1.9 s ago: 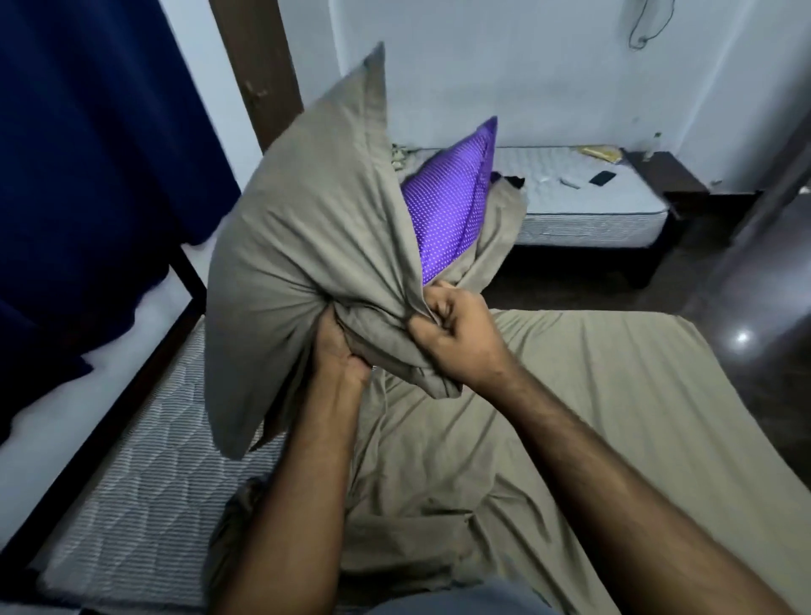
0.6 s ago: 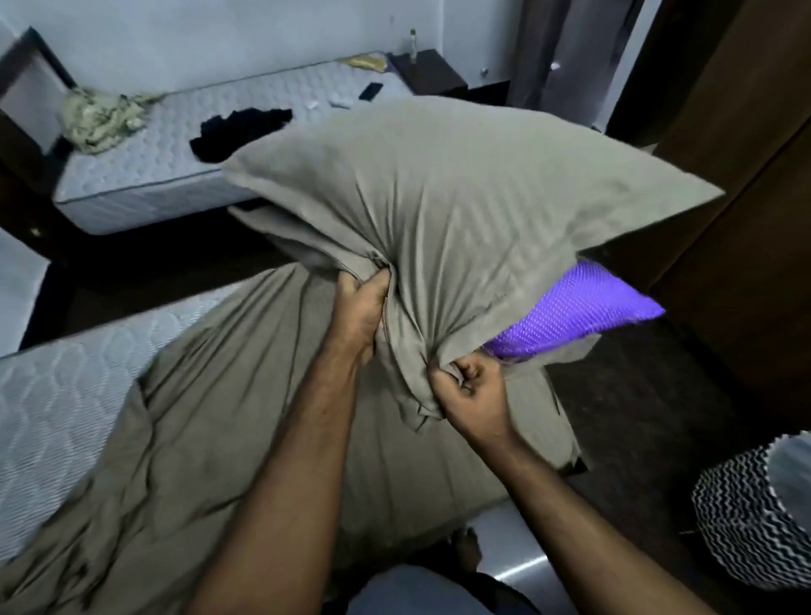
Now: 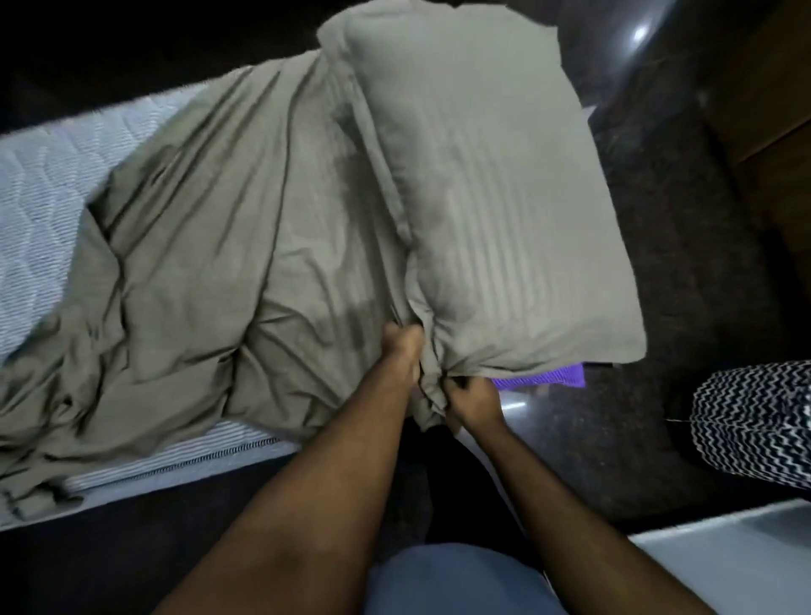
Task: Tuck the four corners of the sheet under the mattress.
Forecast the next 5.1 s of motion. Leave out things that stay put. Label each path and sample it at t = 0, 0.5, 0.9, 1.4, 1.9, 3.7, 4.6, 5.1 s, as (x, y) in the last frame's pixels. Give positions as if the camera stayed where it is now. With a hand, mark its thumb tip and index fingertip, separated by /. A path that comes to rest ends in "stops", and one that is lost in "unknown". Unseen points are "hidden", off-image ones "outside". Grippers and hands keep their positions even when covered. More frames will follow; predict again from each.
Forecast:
stacked pair of pillows in khaki cases: (492, 203) (463, 233) (463, 233) (463, 233) hidden hidden hidden hidden
khaki bed sheet: (253, 266) (253, 266) (253, 266) (253, 266) (253, 266) (52, 320) outside (61, 424)
left hand: (428, 319)/(421, 322) (303, 372)/(304, 380) (106, 440)/(115, 437) (24, 457)/(23, 458) (65, 477)/(74, 473) outside outside outside
right hand: (441, 377)/(449, 386) (291, 385)/(304, 395) (130, 437)/(143, 437) (62, 428)/(88, 408) (91, 444)/(119, 389) outside outside outside

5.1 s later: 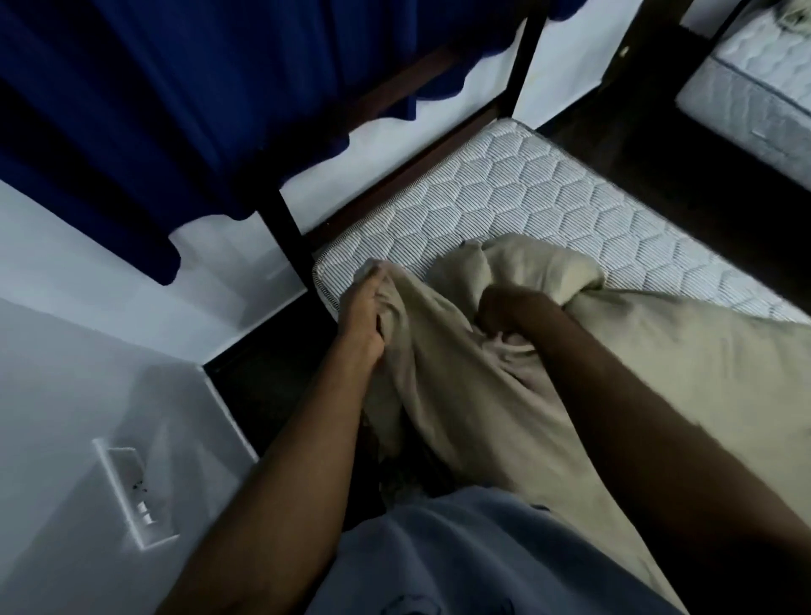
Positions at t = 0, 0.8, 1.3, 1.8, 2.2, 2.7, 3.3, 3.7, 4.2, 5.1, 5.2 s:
khaki bed sheet: (532, 412) (509, 389) (535, 369) (531, 342) (462, 283) (507, 344) (470, 358) (422, 335) (413, 284) (462, 283) (462, 283)
left hand: (390, 269)/(395, 277) (386, 282)/(406, 302) (386, 122)/(413, 155) (402, 5)/(448, 6) (265, 124)/(176, 92) (418, 175)/(384, 125) (225, 130)/(234, 126) (269, 223)/(234, 207) (229, 193)/(234, 189) (327, 250)/(325, 243) (329, 269)/(327, 262)
right hand: (482, 323)/(490, 332) (457, 151)/(439, 139) (501, 172)/(476, 144) (439, 185)/(416, 133) outside outside/(454, 41) (437, 191)/(448, 180) (402, 135)/(407, 138) (355, 104)/(360, 74) (365, 254)/(362, 246) (364, 276)/(361, 269)

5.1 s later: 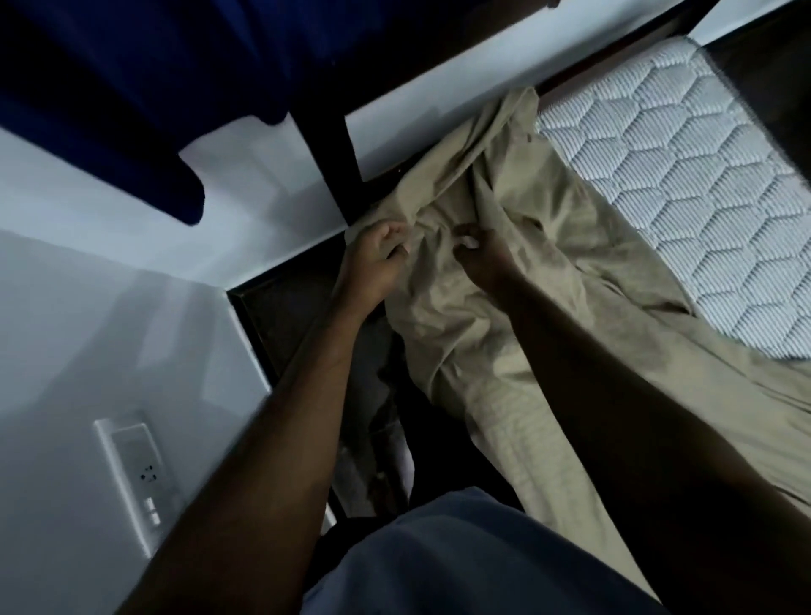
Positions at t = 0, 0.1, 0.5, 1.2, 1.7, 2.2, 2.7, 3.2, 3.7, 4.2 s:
khaki bed sheet: (570, 304) (570, 304) (570, 304) (522, 319) (571, 376) (591, 402) (564, 423) (605, 480) (614, 480) (634, 503)
left hand: (405, 246)/(403, 229) (404, 276)/(401, 260) (395, 414)/(395, 401) (425, 337)/(422, 340) (403, 315)/(412, 315) (403, 327)/(404, 316) (475, 453)/(466, 446) (500, 522)/(509, 508) (520, 501)/(527, 477) (523, 564)/(527, 512)
right hand: (454, 252)/(450, 235) (446, 284)/(443, 268) (435, 402)/(431, 384) (437, 355)/(442, 352) (450, 389)/(468, 378) (478, 432)/(479, 425) (492, 489)/(496, 475) (515, 556)/(531, 545) (532, 537)/(533, 534) (566, 580)/(567, 581)

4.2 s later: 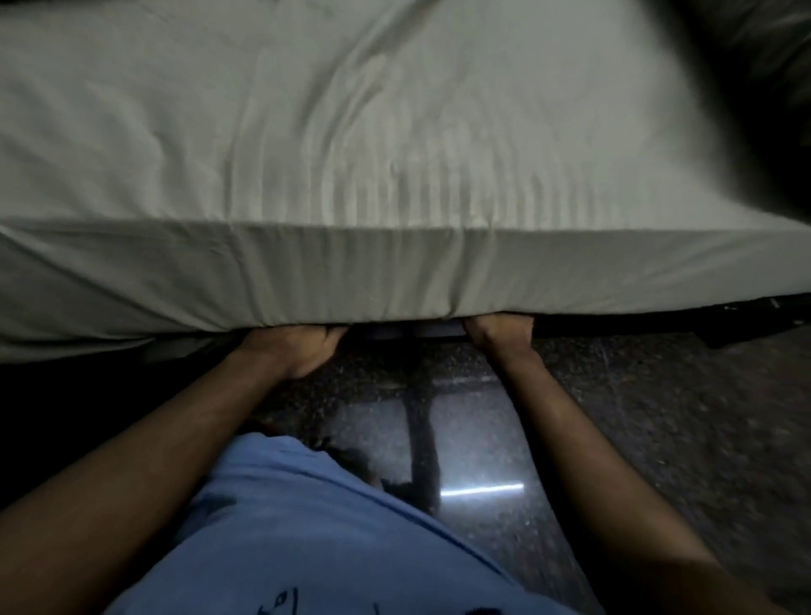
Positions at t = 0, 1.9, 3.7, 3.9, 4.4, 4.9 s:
khaki bed sheet: (393, 165) outside hidden outside outside outside
left hand: (340, 320)/(334, 309) outside unknown
right hand: (467, 311)/(476, 316) outside unknown

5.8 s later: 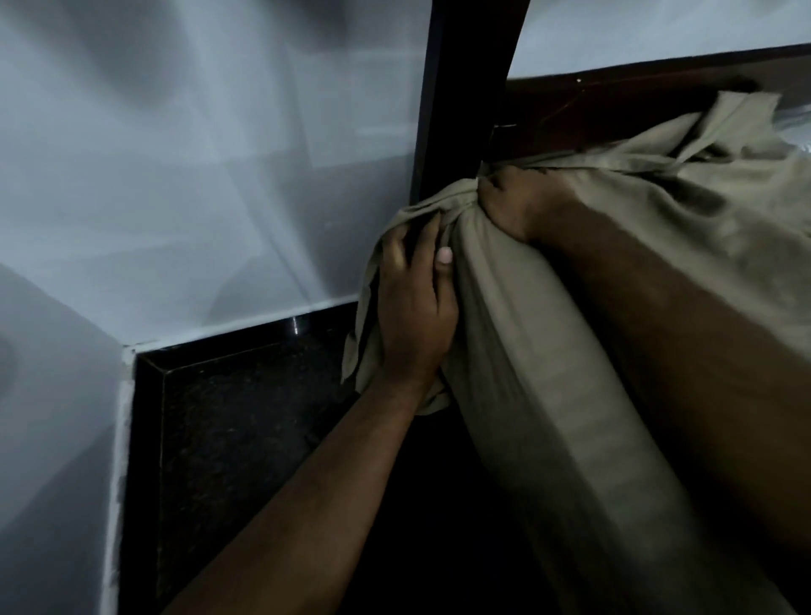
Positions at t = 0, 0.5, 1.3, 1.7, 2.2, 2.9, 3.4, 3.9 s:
khaki bed sheet: (570, 342) (568, 352) (581, 362) (582, 357) (594, 353) (661, 359) (649, 354) (612, 334)
left hand: (442, 246)/(434, 220) (463, 249)/(450, 221) (449, 255)/(455, 243) (457, 236)/(458, 263) (454, 259)/(458, 248) (433, 352)/(403, 306) (371, 337)/(386, 313) (382, 341)/(402, 311)
right hand: (477, 170)/(488, 185) (470, 211)/(462, 195) (482, 201)/(486, 195) (481, 212)/(468, 218) (473, 217)/(477, 212) (446, 319)/(465, 260) (396, 392)/(427, 338) (423, 351)/(400, 348)

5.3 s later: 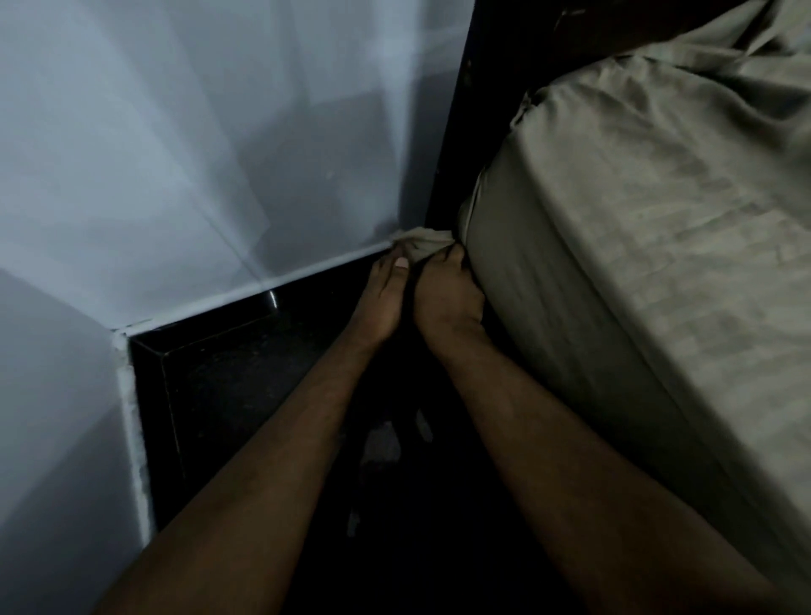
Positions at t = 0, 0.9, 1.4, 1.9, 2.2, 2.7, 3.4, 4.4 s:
khaki bed sheet: (665, 266) (668, 279) (691, 277) (716, 276) (780, 268) (792, 244) (755, 220) (786, 223)
left hand: (411, 262)/(412, 254) (415, 273)/(437, 250) unknown
right hand: (443, 267)/(446, 258) (430, 283)/(459, 249) unknown

